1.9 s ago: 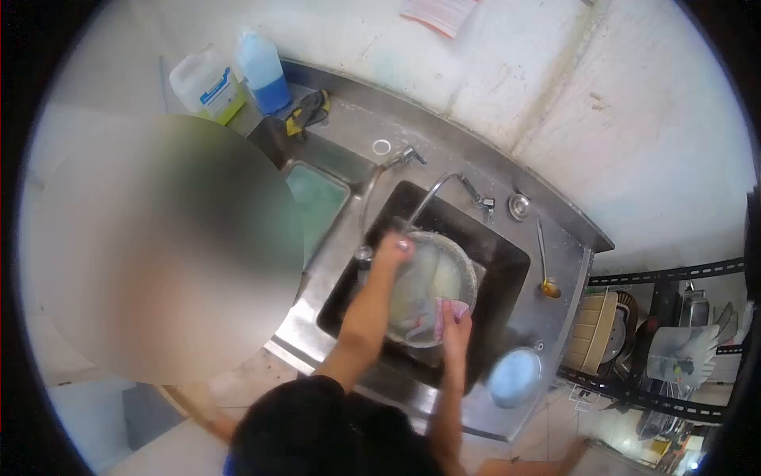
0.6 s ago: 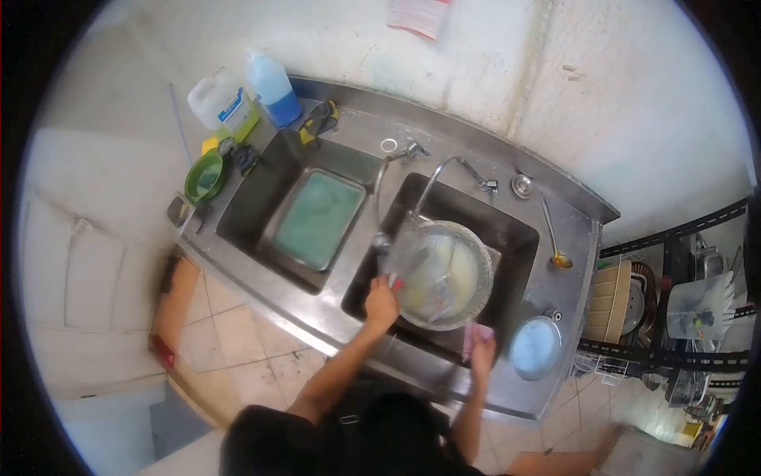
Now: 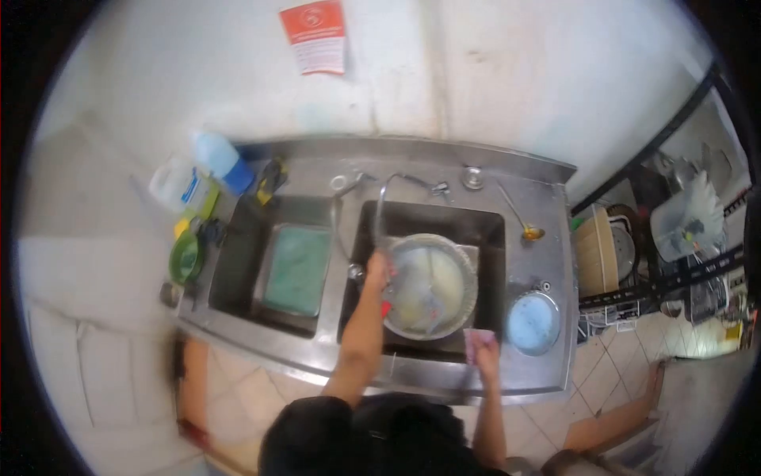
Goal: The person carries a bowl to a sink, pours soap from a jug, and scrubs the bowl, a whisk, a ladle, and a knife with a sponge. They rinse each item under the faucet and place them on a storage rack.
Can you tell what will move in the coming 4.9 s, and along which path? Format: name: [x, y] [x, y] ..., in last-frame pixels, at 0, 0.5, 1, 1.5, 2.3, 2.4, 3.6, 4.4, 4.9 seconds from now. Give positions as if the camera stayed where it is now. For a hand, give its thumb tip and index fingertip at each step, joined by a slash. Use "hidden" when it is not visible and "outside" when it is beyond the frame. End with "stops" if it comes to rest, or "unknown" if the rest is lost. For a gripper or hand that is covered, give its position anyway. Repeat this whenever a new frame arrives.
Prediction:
pink sponge: [478, 344] [481, 352] [491, 362] [541, 336] [538, 317] [540, 317] [432, 291] [425, 291] [424, 294]
metal whisk: [388, 283] [370, 248] [555, 229] [534, 226] stops
metal ladle: [520, 218] [520, 218] [520, 218] [522, 223] [530, 227] [530, 225] [418, 312] [414, 310] [410, 312]
left hand: [384, 246]/[388, 252] [394, 279]/[381, 261] [565, 246]/[559, 244] [520, 200]/[525, 196] [515, 207]/[527, 204] [517, 207]/[528, 204] [419, 322]/[422, 316] [412, 321]/[411, 313] [409, 327]/[408, 324]
right hand: [475, 331]/[471, 335] [482, 339]/[476, 341] [490, 351]/[487, 352] [532, 335]/[537, 328] [535, 321]/[539, 314] [537, 321]/[540, 314] [433, 295]/[427, 288] [424, 295]/[415, 287] [426, 297]/[421, 289]

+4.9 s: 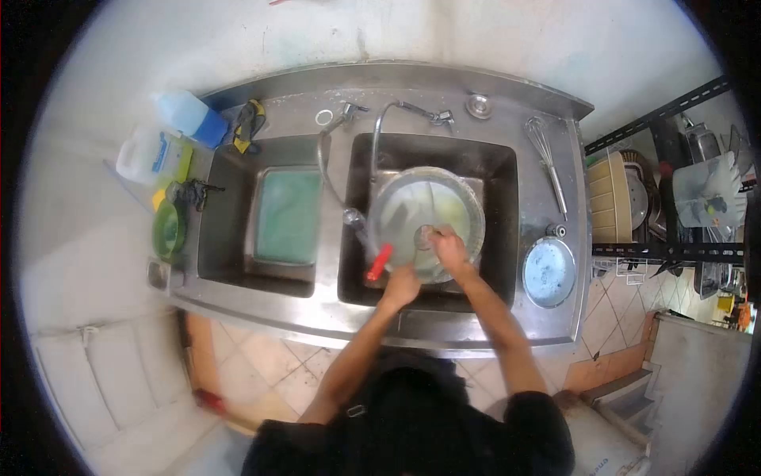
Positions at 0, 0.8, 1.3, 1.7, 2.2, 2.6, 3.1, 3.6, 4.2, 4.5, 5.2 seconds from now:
pink sponge: [430, 237] [430, 226] [431, 222] [433, 226] [444, 223] [435, 237] [417, 239] [427, 216] [431, 237] [419, 248] [435, 199]
metal ladle: [415, 257] [420, 246] [420, 242] [423, 233] [418, 246] [425, 248] [414, 250] [418, 239] [420, 239] [415, 235] [413, 224]
left hand: [416, 276]/[414, 272] [420, 265]/[419, 257] [420, 266]/[416, 254] [416, 252]/[418, 243] [416, 269]/[421, 261] [414, 274]/[423, 266] [416, 265]/[416, 260] [416, 255]/[415, 251] [417, 253]/[416, 247] [410, 254]/[411, 250] [402, 244]/[405, 234]
right hand: [433, 240]/[426, 232] [438, 224]/[431, 216] [434, 224]/[428, 210] [436, 234]/[428, 218] [454, 209]/[442, 204] [442, 206]/[429, 212] [417, 232]/[419, 231] [418, 231]/[416, 224] [432, 231]/[424, 226] [424, 234]/[418, 229] [438, 191]/[438, 187]

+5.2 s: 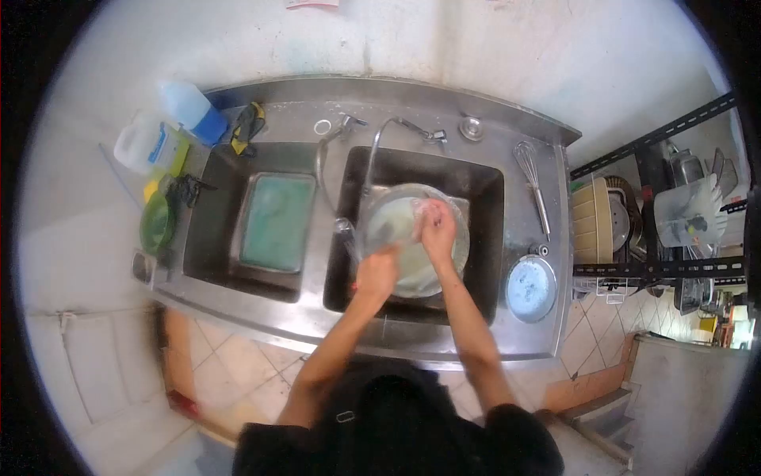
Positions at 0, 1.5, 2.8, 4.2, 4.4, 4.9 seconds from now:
pink sponge: [426, 213] [437, 221] [410, 295] [437, 302] [442, 301] [449, 301]
metal ladle: [402, 237] [413, 249] [385, 264] [359, 258] [354, 268] [352, 251]
left hand: [392, 255]/[394, 245] [397, 268]/[400, 268] [385, 248]/[390, 247] [365, 259]/[371, 263] [356, 274]/[361, 278] [353, 259]/[352, 260]
right hand: [429, 206]/[430, 201] [434, 210]/[425, 214] [416, 286]/[412, 280] [446, 295]/[444, 291] [450, 294]/[450, 289] [459, 293]/[457, 289]

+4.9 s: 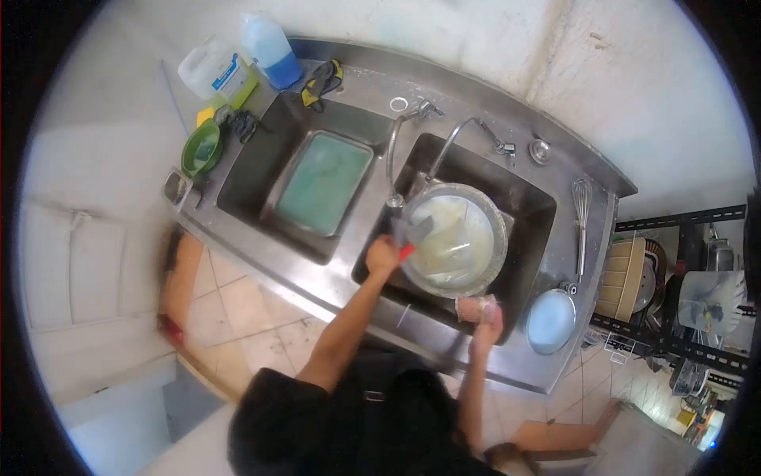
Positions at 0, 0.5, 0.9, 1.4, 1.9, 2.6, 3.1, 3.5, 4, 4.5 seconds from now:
pink sponge: [474, 309] [478, 318] [476, 317] [540, 339] [548, 316] [573, 314] [556, 290] [543, 324] [550, 320] [498, 258]
metal ladle: [395, 232] [407, 199] [405, 226] [564, 230] [600, 224] [599, 230] stops
clear plastic pitcher: [449, 251] [449, 251] [449, 251] [449, 251] [449, 251] [449, 251] [444, 264] [451, 240] [454, 239] [487, 264]
left hand: [394, 240]/[392, 241] [401, 203]/[407, 198] [406, 228]/[403, 230] [550, 244]/[552, 231] [603, 243]/[600, 228] [476, 246]/[461, 243] [476, 218]/[472, 225] [491, 258]/[491, 237] [468, 257]/[449, 242] [474, 279]/[471, 266]
right hand: [486, 304]/[485, 300] [492, 313]/[492, 309] [489, 314]/[488, 311] [552, 332]/[557, 331] [540, 313]/[550, 306] [566, 315]/[576, 304] [551, 292]/[557, 286] [538, 318]/[546, 318] [550, 319]/[567, 309] [494, 254]/[499, 254]

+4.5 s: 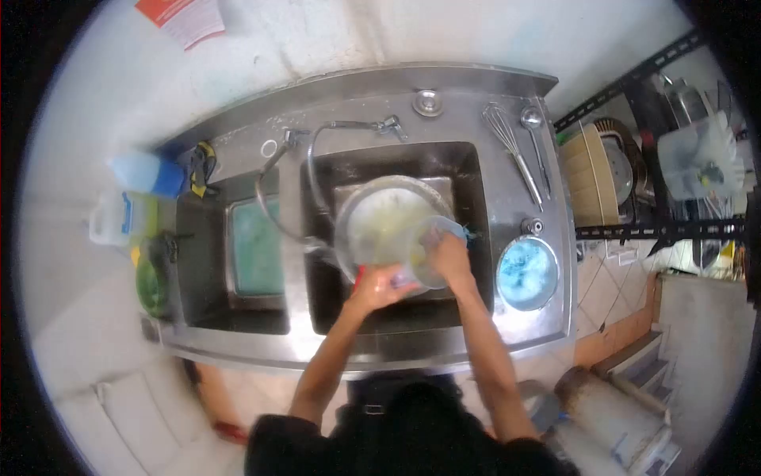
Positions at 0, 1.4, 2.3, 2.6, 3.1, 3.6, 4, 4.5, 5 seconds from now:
pink sponge: [435, 242] [401, 252] [407, 264] [387, 230] [402, 236] [420, 203] [409, 231] [396, 251] [428, 216]
clear plastic pitcher: [430, 251] [385, 259] [415, 260] [385, 234] [406, 246] [395, 231] [421, 224] [412, 230] [402, 238]
left hand: [416, 282]/[408, 269] [395, 275]/[381, 265] [397, 279]/[383, 269] [400, 274]/[390, 260] [410, 288]/[392, 281] [403, 272]/[383, 263] [412, 269]/[400, 257] [390, 264]/[382, 261] [380, 272]/[370, 264]
right hand: [428, 241]/[436, 236] [393, 250]/[389, 252] [392, 266]/[389, 261] [389, 233]/[389, 228] [372, 222]/[373, 221] [423, 221]/[423, 212] [399, 238]/[396, 238] [404, 250]/[399, 249] [439, 217]/[428, 216]

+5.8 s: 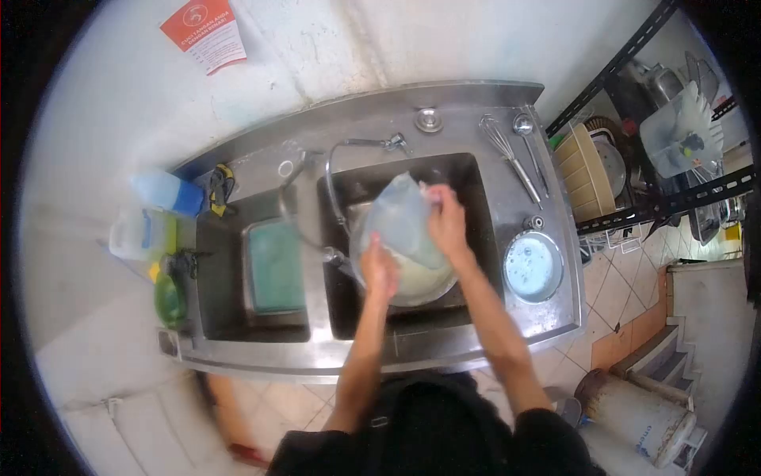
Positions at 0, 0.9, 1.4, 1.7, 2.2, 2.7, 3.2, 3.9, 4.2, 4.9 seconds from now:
pink sponge: [433, 194] [416, 260] [384, 244] [437, 205] [402, 271] [436, 235] [412, 254] [448, 274] [323, 252] [365, 234]
clear plastic pitcher: [403, 220] [382, 213] [398, 226] [397, 235] [391, 223] [391, 259] [412, 252] [365, 225] [361, 239] [363, 271]
flexible metal faucet hose: [283, 207] [283, 207] [283, 207] [283, 207] [283, 207] [283, 207] [283, 207] [283, 207] [283, 207] [321, 176]
left hand: [372, 230]/[381, 257] [335, 240]/[356, 255] [349, 242]/[370, 244] [351, 258]/[370, 281] [339, 248]/[369, 257] [365, 261]/[381, 275] [429, 296]/[407, 289] [337, 250]/[340, 245] [344, 257]/[349, 255] [344, 282]/[355, 276]
right hand: [434, 202]/[429, 196] [430, 224]/[412, 212] [400, 238]/[390, 223] [443, 197]/[432, 188] [411, 247]/[390, 237] [440, 232]/[443, 219] [405, 252]/[398, 246] [444, 260]/[435, 255] [316, 246]/[325, 245] [339, 225]/[356, 214]

